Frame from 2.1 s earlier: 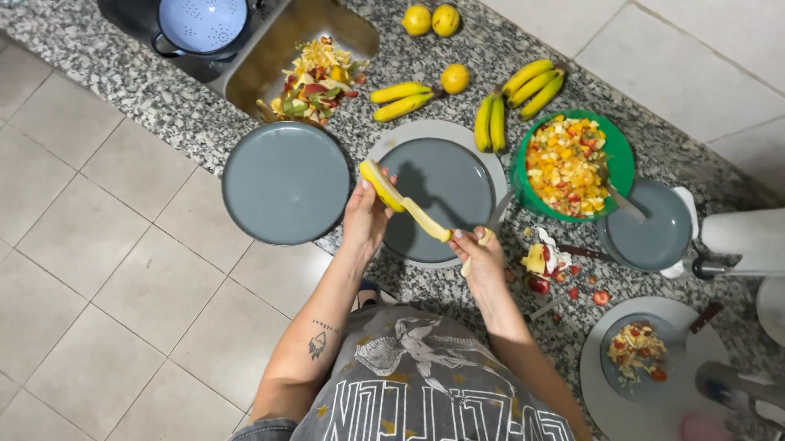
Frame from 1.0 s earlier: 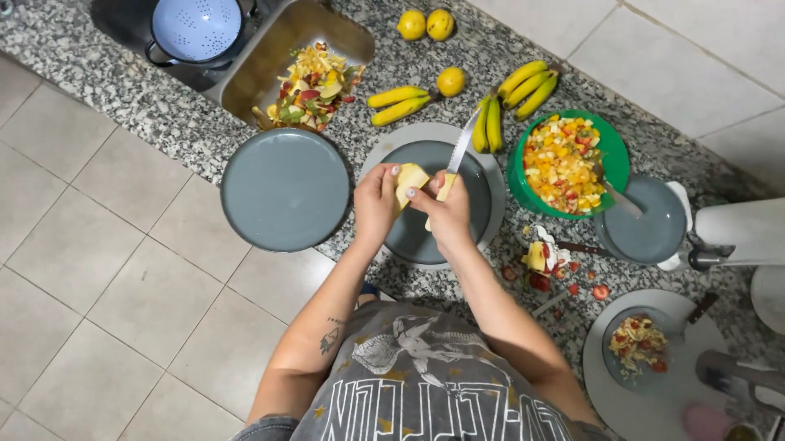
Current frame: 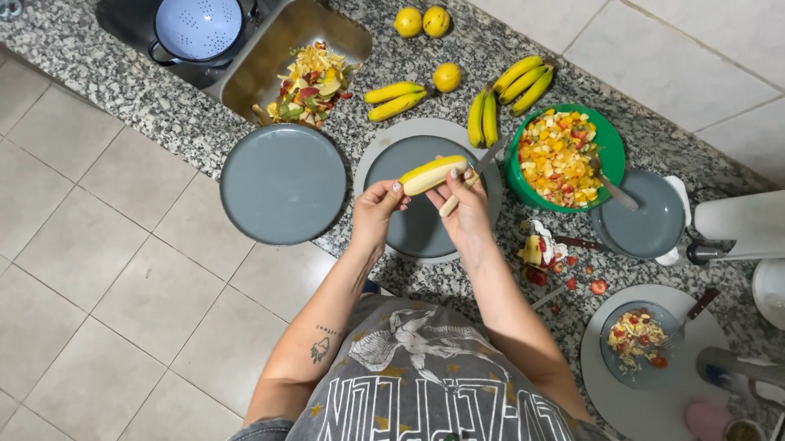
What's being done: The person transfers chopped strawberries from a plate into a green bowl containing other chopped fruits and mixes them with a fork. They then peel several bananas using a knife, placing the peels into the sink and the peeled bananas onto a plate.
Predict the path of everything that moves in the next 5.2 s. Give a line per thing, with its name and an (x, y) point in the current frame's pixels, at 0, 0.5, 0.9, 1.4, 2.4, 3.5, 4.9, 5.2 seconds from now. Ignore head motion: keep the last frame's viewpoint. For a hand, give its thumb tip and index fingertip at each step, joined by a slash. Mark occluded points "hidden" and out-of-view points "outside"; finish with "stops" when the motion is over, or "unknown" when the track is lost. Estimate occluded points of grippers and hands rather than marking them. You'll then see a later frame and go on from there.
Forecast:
knife with cream handle: (473, 173) (460, 175) (454, 184) (468, 171) (468, 180) (457, 190) (511, 163) (513, 169)
small straight banana: (433, 175) (428, 180) (430, 186) (445, 174) (439, 196) (428, 189) (477, 167) (472, 170)
yellow banana peel: hidden (428, 167) (383, 149) (405, 178) (408, 187) (418, 179) (313, 67) (313, 67)
left hand: (400, 183)/(406, 182) (412, 186)/(407, 181) (366, 160)/(366, 155) (393, 176)/(401, 170) (409, 196)/(408, 195) (414, 178)/(411, 182) (376, 97)/(366, 95) (455, 185)/(450, 169)
right hand: (451, 166)/(457, 164) (423, 183)/(444, 182) (426, 205)/(444, 195) (440, 195)/(456, 185) (432, 213)/(456, 198) (416, 204)/(443, 199) (472, 181)/(490, 167) (455, 189)/(487, 188)

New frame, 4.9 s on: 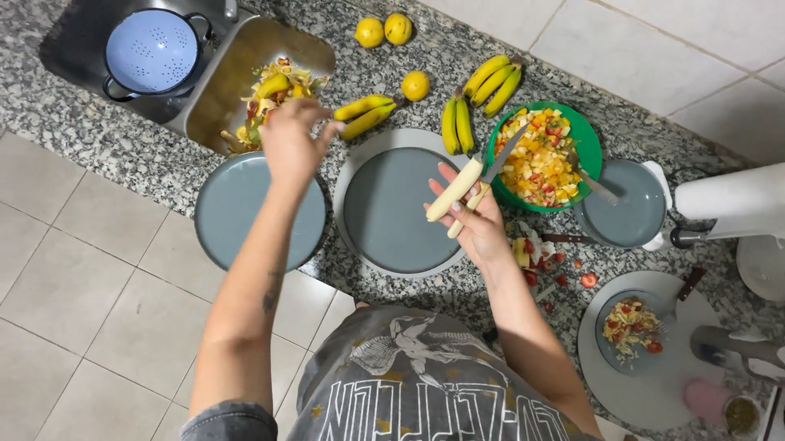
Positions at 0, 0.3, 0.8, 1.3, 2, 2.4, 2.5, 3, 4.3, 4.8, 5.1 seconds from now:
knife with cream handle: (488, 180) (490, 185) (476, 190) (468, 197) (451, 199) (488, 187) (499, 180) (479, 91) (424, 203) (419, 211) (419, 213)
small straight banana: (454, 190) (449, 194) (436, 201) (440, 211) (437, 213) (437, 204) stops
curved banana: (449, 125) (449, 125) (449, 125) (449, 125) (449, 125) (449, 125) (451, 125) (418, 126) (409, 246) stops
curved yellow banana: (464, 124) (464, 124) (464, 124) (464, 124) (464, 124) (464, 124) (464, 124) (461, 149) (466, 120) stops
left hand: (344, 124)/(333, 122) (434, 209)/(427, 192) (422, 197)/(420, 194) (297, 78)/(287, 92) (357, 154)/(355, 145) (441, 118)/(432, 95) (455, 112)/(445, 93) (448, 108)/(449, 95) (415, 237)/(417, 211) (395, 223)/(406, 204) (399, 214)/(415, 202)
right hand: (451, 202)/(468, 185) (435, 211)/(467, 206) (429, 215)/(457, 207) (442, 222)/(440, 191) (431, 228)/(450, 209) (456, 207)/(482, 197) (468, 197)/(488, 194) (454, 128)/(477, 106) (421, 233)/(420, 214) (416, 230)/(428, 219) (411, 227)/(434, 216)

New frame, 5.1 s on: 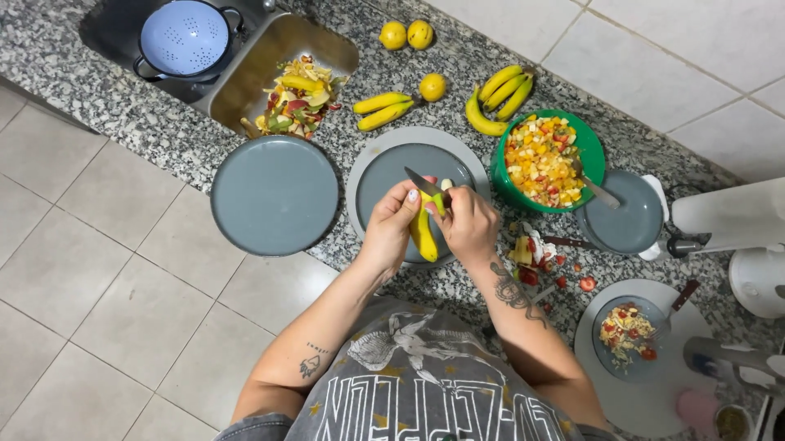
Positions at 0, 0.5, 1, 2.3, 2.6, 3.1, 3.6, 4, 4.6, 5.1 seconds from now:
knife with cream handle: (433, 191) (436, 207) (435, 211) (360, 78) (358, 86) (383, 176) (405, 213) (417, 190) (422, 161) (443, 163)
curved banana: (422, 227) (433, 219) (430, 218) (289, 175) (301, 169) (366, 181) (378, 190) (408, 173) (417, 175) (434, 163)
left hand: (415, 190)/(430, 181) (426, 186)/(436, 172) (425, 182)/(440, 190) (261, 162)/(275, 150) (279, 160)/(282, 143) (346, 158)/(355, 143) (341, 156)/(362, 159) (399, 180)/(393, 164) (389, 175)/(395, 172) (410, 186)/(403, 174)
right hand: (425, 204)/(447, 196) (425, 218)/(453, 207) (436, 213)/(446, 210) (364, 117)/(379, 90) (362, 99)/(370, 101) (373, 202)/(378, 181) (384, 209)/(385, 194) (403, 190)/(404, 180) (396, 182)/(403, 172) (432, 152)/(431, 155)

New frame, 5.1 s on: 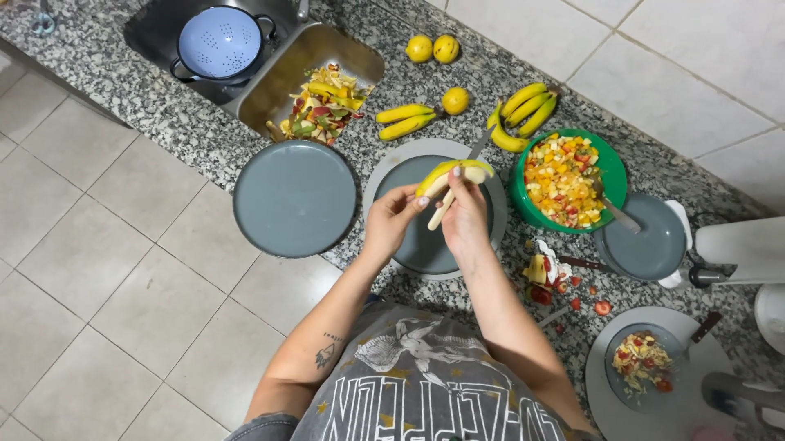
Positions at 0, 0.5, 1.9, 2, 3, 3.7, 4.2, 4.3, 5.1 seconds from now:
knife with cream handle: (462, 175) (438, 211) (478, 180) (491, 174) (496, 185) (489, 173) (486, 181) (490, 184) (492, 193)
curved banana: (454, 175) (438, 178) (452, 163) (463, 159) (458, 178) (451, 188) stops
pale yellow banana peel: hidden (436, 166) (413, 165) (399, 155) (345, 98) stops
left hand: (428, 196)/(421, 184) (428, 185)/(426, 175) (390, 152)/(397, 162) (369, 141)/(377, 152) (443, 145)/(442, 140) (311, 104)/(309, 80) (443, 196)/(447, 183) (442, 191)/(447, 179) (410, 120)/(406, 118)
right hand: (452, 165)/(451, 167) (464, 155)/(425, 175) (459, 170)/(473, 156) (477, 165)/(489, 152) (474, 179)/(482, 161) (467, 175)/(472, 180) (467, 174)/(466, 171) (470, 180)/(466, 172) (470, 184)/(471, 176)

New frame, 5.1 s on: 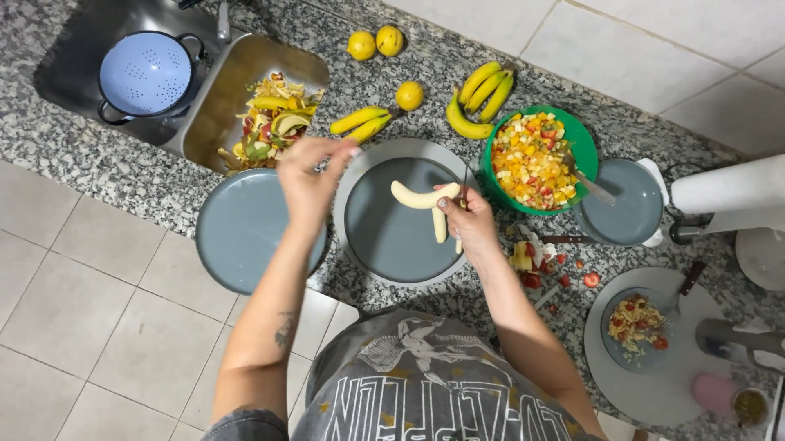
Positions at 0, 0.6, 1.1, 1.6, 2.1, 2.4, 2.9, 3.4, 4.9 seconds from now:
knife with cream handle: (462, 202) (468, 202) (455, 213) (445, 188) (436, 202) (428, 202) (428, 234) (477, 206) (474, 192)
curved banana: (423, 200) (431, 195) (423, 196) (415, 213) (418, 226) (418, 228) (394, 196) (405, 212) (412, 220)
left hand: (360, 148)/(355, 148) (234, 164)/(235, 140) (395, 197)/(393, 164) (410, 205)/(422, 186) (414, 212)/(426, 195) (415, 211)/(425, 199) (382, 185)/(399, 175) (403, 192)/(408, 192) (318, 135)/(316, 102)
right hand: (438, 198)/(439, 187) (451, 185)/(446, 184) (448, 193)/(435, 188) (434, 216)/(453, 207) (426, 217)/(449, 209) (428, 211)/(446, 216) (430, 235)/(450, 246) (480, 213)/(484, 235) (448, 210)/(461, 200)

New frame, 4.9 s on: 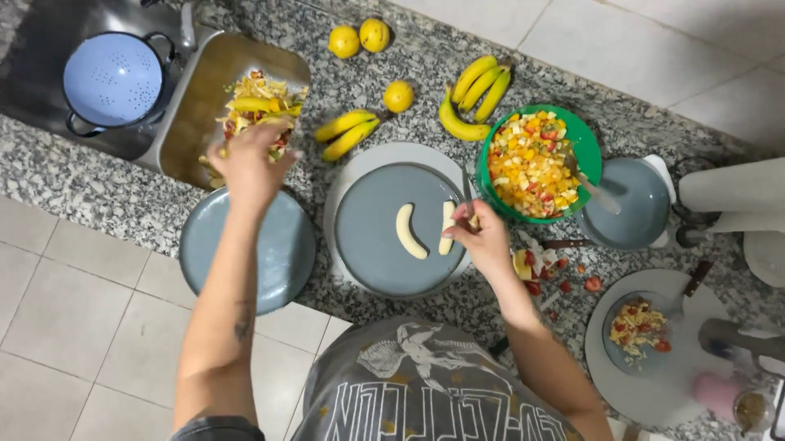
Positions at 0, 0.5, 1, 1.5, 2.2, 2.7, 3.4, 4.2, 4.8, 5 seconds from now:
knife with cream handle: (470, 206) (439, 229) (448, 214) (476, 203) (393, 113) (372, 93) (373, 142) (409, 184) (379, 220) (373, 256)
yellow banana: (343, 123) (343, 123) (343, 123) (343, 123) (351, 102) (347, 92) (357, 171) (396, 213) (386, 195) (356, 187)
yellow banana: (350, 140) (350, 140) (350, 140) (350, 140) (350, 140) (357, 127) (393, 125) stops
left hand: (297, 151)/(293, 115) (438, 242)/(438, 230) (261, 125)/(255, 129) (288, 132)/(288, 108) (352, 127)/(346, 115) (344, 103)/(342, 87) (339, 166)/(354, 145) (384, 221)/(398, 195) (372, 189)/(385, 184) (333, 173)/(351, 169)
right hand: (441, 225)/(456, 214) (430, 231)/(425, 223) (433, 225)/(436, 225) (448, 226)/(460, 218) (383, 132)/(387, 118) (364, 101)/(373, 90) (368, 174)/(386, 157) (409, 210)/(419, 197) (393, 233)/(403, 213) (380, 266)/(395, 245)

